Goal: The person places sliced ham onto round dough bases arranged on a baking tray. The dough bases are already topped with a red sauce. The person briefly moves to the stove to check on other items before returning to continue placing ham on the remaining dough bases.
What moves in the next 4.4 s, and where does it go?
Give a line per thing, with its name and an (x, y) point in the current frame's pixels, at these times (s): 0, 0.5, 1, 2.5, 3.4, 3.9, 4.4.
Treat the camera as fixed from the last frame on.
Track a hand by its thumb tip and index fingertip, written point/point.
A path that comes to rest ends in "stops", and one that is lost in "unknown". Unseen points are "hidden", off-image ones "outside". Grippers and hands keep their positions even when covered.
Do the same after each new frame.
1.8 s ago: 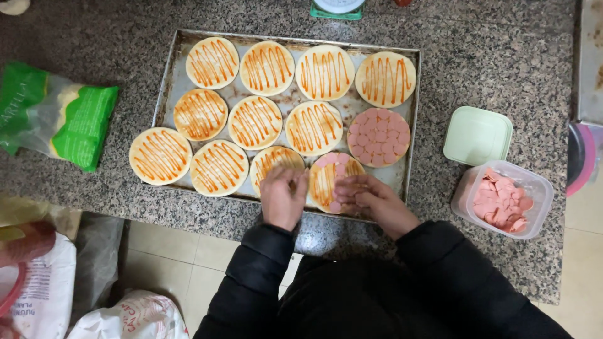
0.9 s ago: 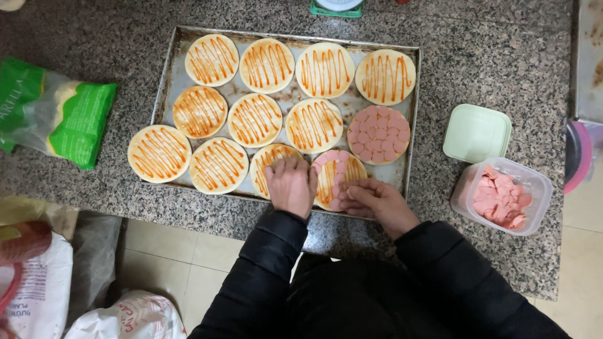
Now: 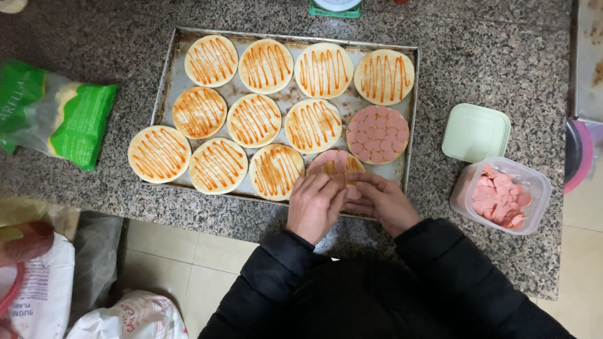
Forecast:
left hand: (346, 191)/(339, 192) (345, 195)/(342, 193) (314, 184)/(311, 186) (348, 192)/(348, 180) (314, 190)/(307, 190) (313, 188)/(305, 189) (346, 203)/(339, 202)
right hand: (356, 187)/(346, 180) (355, 185)/(346, 181) (359, 182)/(349, 178) (350, 190)/(344, 181) (345, 193)/(342, 187) (350, 195)/(346, 190) (343, 192)/(342, 195)

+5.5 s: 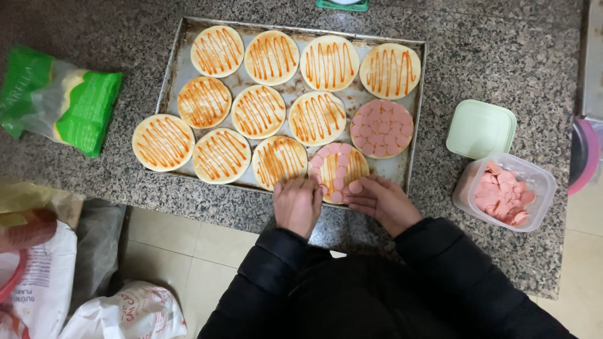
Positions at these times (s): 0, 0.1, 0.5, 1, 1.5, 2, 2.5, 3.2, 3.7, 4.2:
left hand: (323, 189)/(317, 188) (323, 188)/(316, 187) (341, 192)/(336, 189) (321, 181)/(319, 182) (334, 160)/(330, 155) (333, 158)/(328, 151) (370, 174)/(359, 173) (398, 180)/(387, 184) (398, 188)/(395, 183) (319, 193)/(320, 195)
right hand: (358, 180)/(350, 185) (359, 179)/(350, 185) (355, 183)/(347, 186) (355, 189)/(346, 189) (365, 185)/(356, 188) (368, 184)/(357, 188) (517, 170)/(513, 171) (508, 178)/(513, 175) (398, 180)/(393, 183) (345, 209)/(339, 200)

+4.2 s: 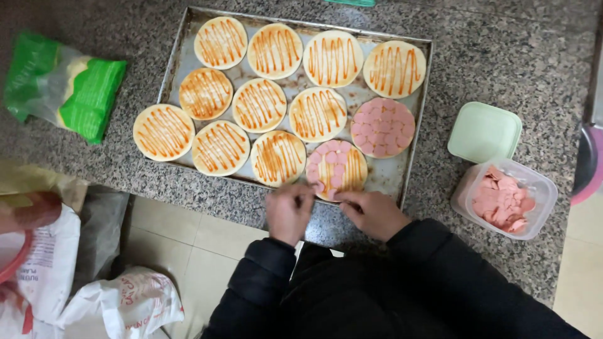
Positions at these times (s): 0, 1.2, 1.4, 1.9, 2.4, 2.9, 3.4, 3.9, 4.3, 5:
left hand: (315, 189)/(316, 192) (317, 195)/(310, 200) (315, 192)/(308, 198) (395, 189)/(406, 165) outside outside outside outside outside outside
right hand: (341, 207)/(336, 197) (339, 207)/(330, 198) (336, 204)/(329, 196) (405, 161)/(398, 173) outside outside outside outside outside outside

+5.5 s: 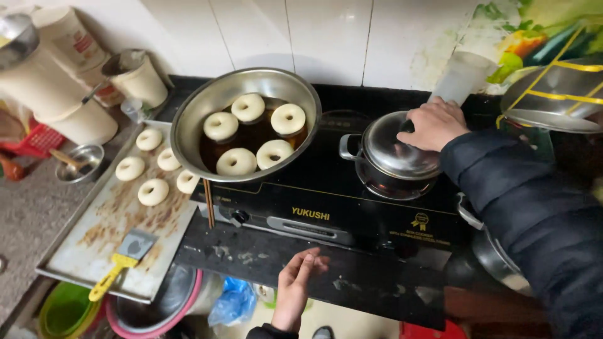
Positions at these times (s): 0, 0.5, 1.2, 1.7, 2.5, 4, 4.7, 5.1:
steel pot lid with black knob: (402, 145) (443, 121) (470, 135) (423, 145) (402, 146) (374, 173) hidden hidden
left hand: (311, 257)/(320, 251) (385, 273)/(379, 264) (396, 255)/(381, 256) (376, 281)/(362, 275) (340, 283)/(337, 275) (284, 277)/(283, 242) outside outside
right hand: (397, 137)/(409, 122) (442, 106)/(451, 87) (466, 119)/(474, 97) (415, 132)/(423, 115) (399, 134)/(407, 120) (288, 237)/(284, 217) outside outside

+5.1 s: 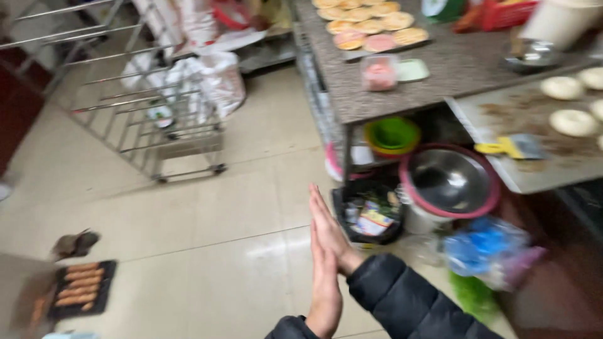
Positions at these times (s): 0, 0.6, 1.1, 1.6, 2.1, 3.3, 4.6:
left hand: (325, 246)/(313, 218) (192, 129)/(194, 124) (145, 69)/(161, 78) (66, 30)/(77, 40) (36, 18)/(46, 22) outside (297, 0)/(307, 3)
right hand: (313, 203)/(312, 188) (186, 135)/(197, 136) (180, 53)/(179, 58) outside outside outside (300, 19)/(310, 17)

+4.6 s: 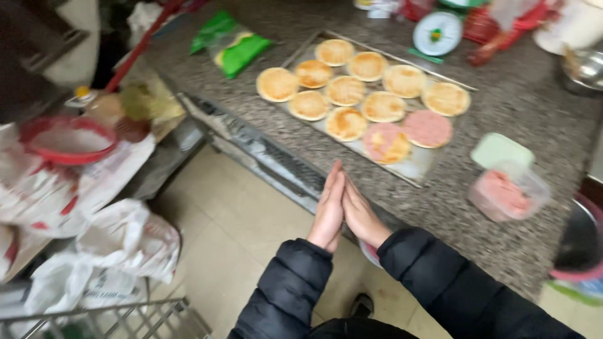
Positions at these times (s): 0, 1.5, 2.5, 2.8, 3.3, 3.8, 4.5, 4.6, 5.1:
handful of pink ham slices: hidden (519, 189) (450, 156) (419, 145) (393, 135) (390, 144) (392, 147) (395, 145) (401, 150)
left hand: (338, 175)/(339, 161) (433, 146)/(441, 152) (459, 156)/(442, 156) (421, 141)/(416, 137) (394, 122)/(397, 112) (388, 136)/(386, 132) (389, 135)/(387, 136) (386, 133)/(382, 135) (382, 138)/(381, 132)
right hand: (340, 190)/(341, 169) (529, 188)/(522, 192) (464, 143)/(451, 140) (430, 136)/(431, 133) (396, 129)/(391, 134) (393, 136)/(387, 142) (396, 138)/(389, 144) (399, 138)/(392, 144) (404, 143)/(401, 150)

